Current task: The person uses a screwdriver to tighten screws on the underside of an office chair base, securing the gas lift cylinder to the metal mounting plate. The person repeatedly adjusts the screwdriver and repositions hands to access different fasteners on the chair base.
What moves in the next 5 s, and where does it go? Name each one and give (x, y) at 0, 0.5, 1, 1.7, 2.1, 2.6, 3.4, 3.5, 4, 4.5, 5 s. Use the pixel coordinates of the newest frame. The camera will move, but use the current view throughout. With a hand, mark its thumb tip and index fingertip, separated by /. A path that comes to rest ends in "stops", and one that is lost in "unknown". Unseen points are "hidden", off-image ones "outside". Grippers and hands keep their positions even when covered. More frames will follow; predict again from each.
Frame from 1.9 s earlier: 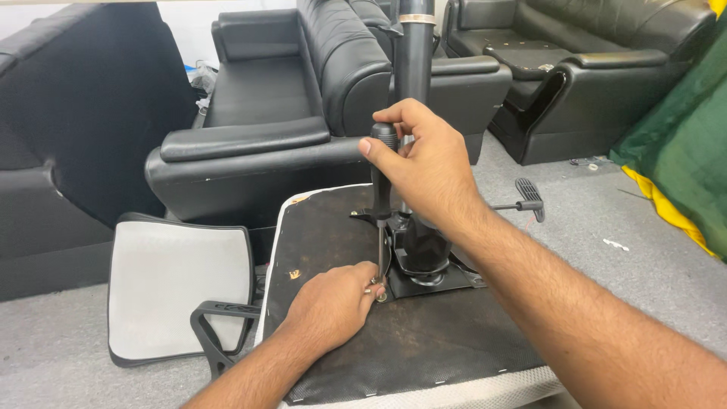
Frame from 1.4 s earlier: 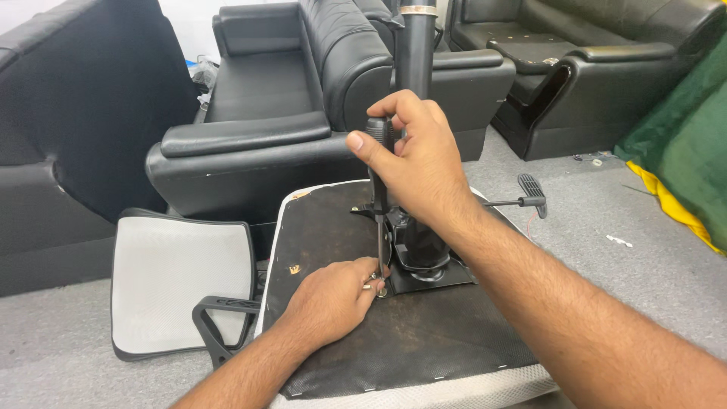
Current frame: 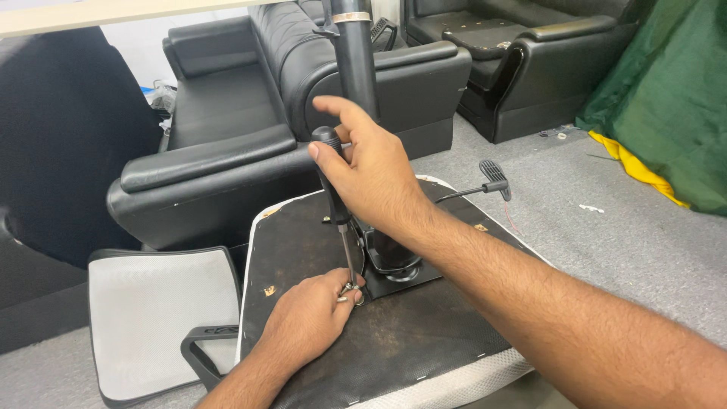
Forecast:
black-handled screwdriver: (338, 208) (339, 208) (342, 207) (331, 210) (340, 212) (373, 217) (316, 171) (307, 165) (306, 153) (310, 158) (310, 158)
handful of metal screws: (345, 294) (345, 294) (346, 293) (345, 292) (345, 293) (343, 290) (354, 299) stops
right hand: (316, 152)/(321, 109) (312, 150)/(321, 111) (321, 155)/(321, 117) (309, 167)/(311, 134) (322, 153)/(311, 127) (351, 145)/(346, 120) (297, 137)/(296, 108) (298, 135)/(294, 108) (290, 131)/(288, 106) (293, 132)/(298, 109) (294, 131)/(302, 108)

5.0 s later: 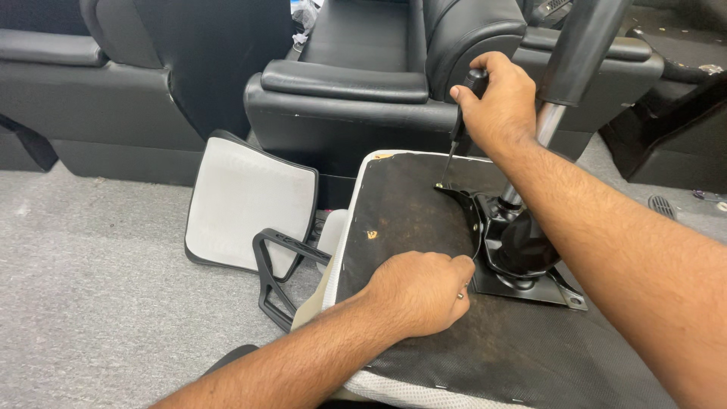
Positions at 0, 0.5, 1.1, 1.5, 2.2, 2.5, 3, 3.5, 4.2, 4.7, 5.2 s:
handful of metal screws: (461, 294) (460, 294) (460, 297) (461, 297) (463, 289) (446, 248) (442, 247) (439, 245) hidden hidden hidden
left hand: (457, 290)/(449, 286) (457, 291)/(449, 287) (456, 296)/(447, 286) (456, 295)/(448, 289) (472, 290)/(452, 287) (467, 250)/(440, 253) (466, 261)/(435, 264) (457, 245)/(432, 251) (433, 160)/(428, 163) (425, 184)/(426, 182) (433, 182)/(439, 182)
right hand: (457, 91)/(477, 68) (457, 91)/(476, 69) (465, 87)/(476, 65) (460, 85)/(483, 65) (469, 89)/(480, 71) (463, 89)/(483, 79) (467, 91)/(483, 69) (469, 97)/(483, 79) (476, 91)/(490, 61) (479, 87)/(494, 62) (478, 87)/(502, 56)

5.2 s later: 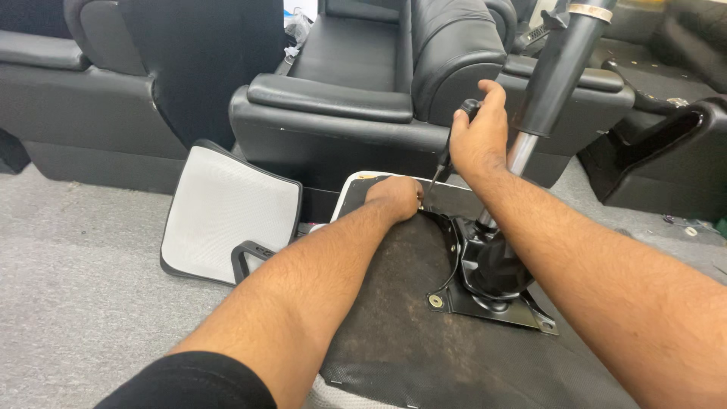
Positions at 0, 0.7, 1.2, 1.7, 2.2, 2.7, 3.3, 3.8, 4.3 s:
right hand: (460, 113)/(483, 85) (461, 113)/(465, 91) (456, 109)/(462, 86) (453, 110)/(461, 89) (445, 111)/(458, 102) (445, 121)/(458, 101) (458, 104)/(473, 77) (461, 105)/(466, 84) (452, 112)/(462, 93)

